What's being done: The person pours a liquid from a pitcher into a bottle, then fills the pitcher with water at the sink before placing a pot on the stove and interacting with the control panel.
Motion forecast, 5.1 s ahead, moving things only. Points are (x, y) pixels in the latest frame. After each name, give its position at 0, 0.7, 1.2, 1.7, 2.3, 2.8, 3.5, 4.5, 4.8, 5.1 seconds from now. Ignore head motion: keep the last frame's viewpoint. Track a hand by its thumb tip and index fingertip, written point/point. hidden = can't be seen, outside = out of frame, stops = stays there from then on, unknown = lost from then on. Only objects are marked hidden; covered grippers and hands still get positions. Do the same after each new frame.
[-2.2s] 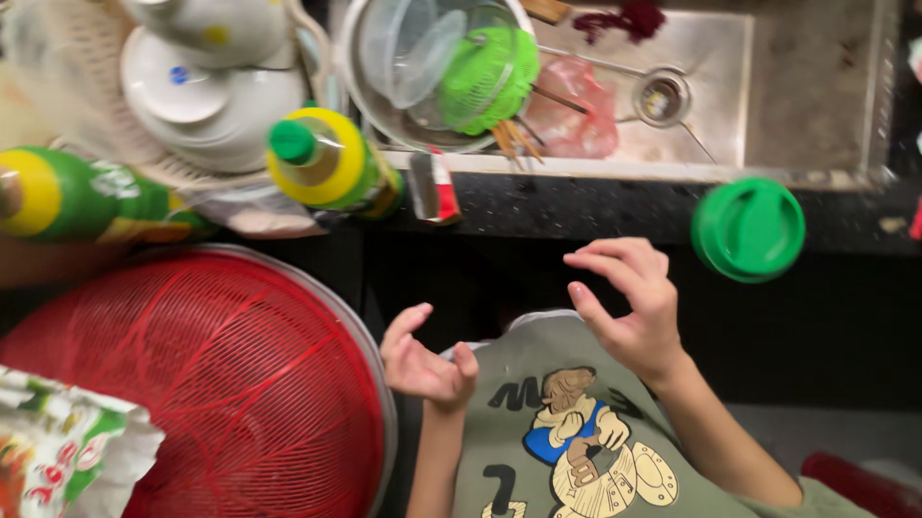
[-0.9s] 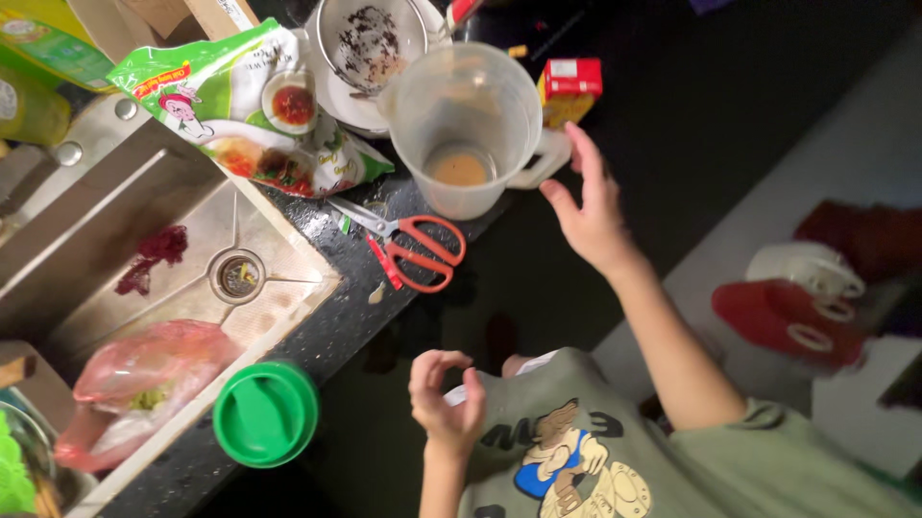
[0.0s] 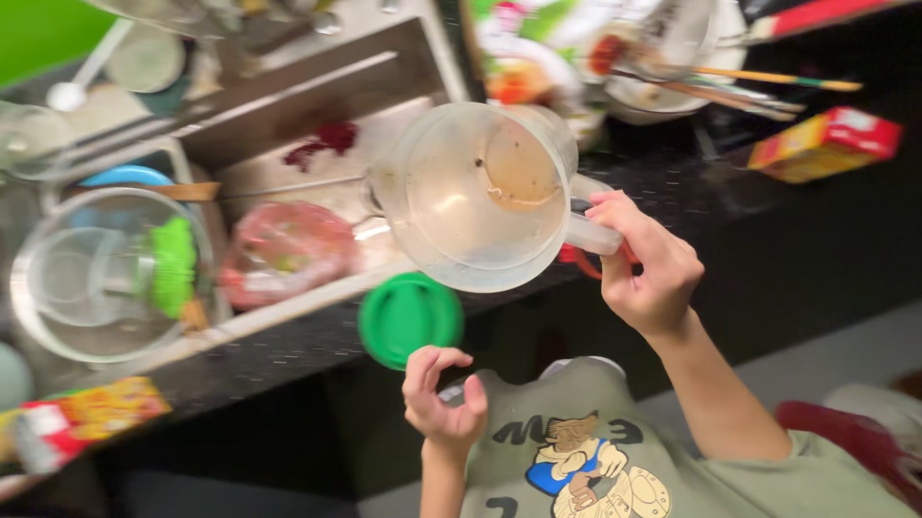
clear plastic pitcher: (483, 194) (386, 150) (383, 138) (376, 128) (373, 132) (373, 134) (372, 136) (371, 138) (377, 141) (377, 144)
left hand: (472, 373)/(430, 350) (317, 140)/(268, 99) (341, 190)/(287, 143) (416, 223)/(367, 170) (401, 216)/(373, 173) (401, 215)/(374, 175) (403, 215)/(375, 177) (405, 218)/(373, 178) (399, 216)/(356, 178) (345, 164)/(344, 175)
right hand: (601, 218)/(607, 209) (438, 193)/(448, 178) (435, 177)/(447, 160) (430, 179)/(441, 164) (423, 181)/(432, 167) (422, 181)/(429, 170) (419, 185)/(424, 174) stops

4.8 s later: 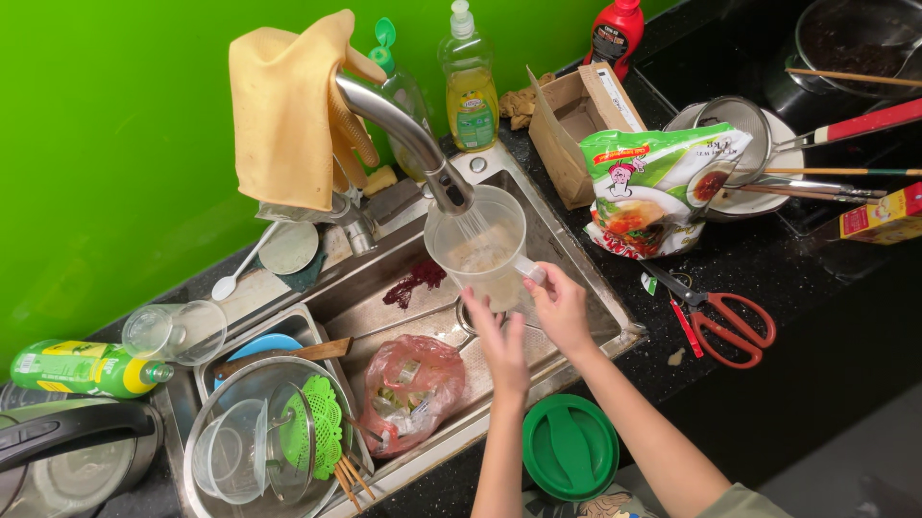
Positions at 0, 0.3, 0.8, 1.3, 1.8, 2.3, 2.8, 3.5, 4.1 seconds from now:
left hand: (526, 316)/(470, 286) (456, 274)/(447, 283) (461, 285)/(454, 291) (468, 290)/(466, 297) (478, 324)/(473, 322) (504, 329)/(487, 326) (502, 330)/(487, 328) (505, 334)/(494, 333) (505, 335)/(495, 334)
right hand: (528, 281)/(529, 269) (530, 285)/(531, 273) (522, 284)/(517, 286) stops

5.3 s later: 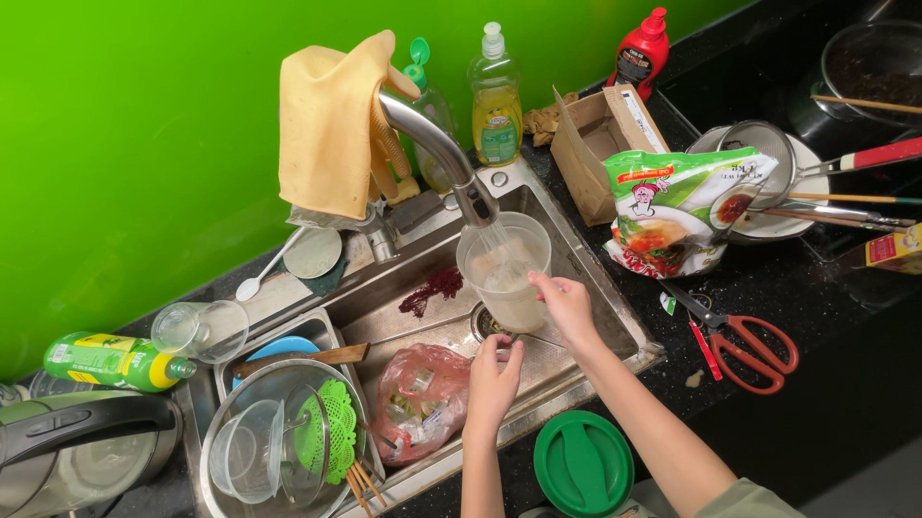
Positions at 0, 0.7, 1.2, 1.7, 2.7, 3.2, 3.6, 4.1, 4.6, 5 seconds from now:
left hand: (520, 344)/(511, 342) (521, 346)/(511, 343) (520, 345)/(510, 343) (520, 347)/(509, 342) (517, 346)/(508, 342) (553, 345)/(535, 308) (536, 332)/(538, 297) (527, 335)/(537, 303) stops

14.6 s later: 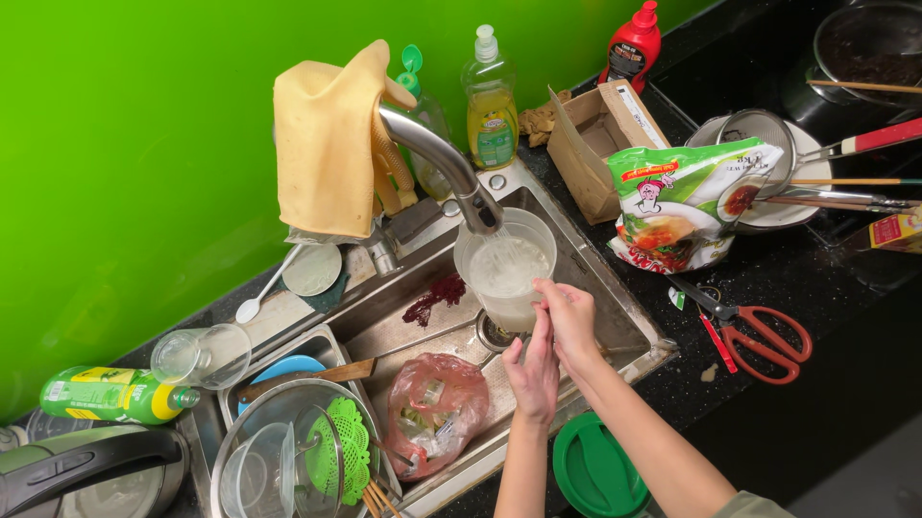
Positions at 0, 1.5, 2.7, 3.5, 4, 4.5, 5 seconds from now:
left hand: (512, 338)/(547, 303) (493, 336)/(487, 298) unknown
right hand: (539, 282)/(541, 298) (546, 282)/(542, 289) (541, 284)/(538, 291) (544, 280)/(539, 283) stops

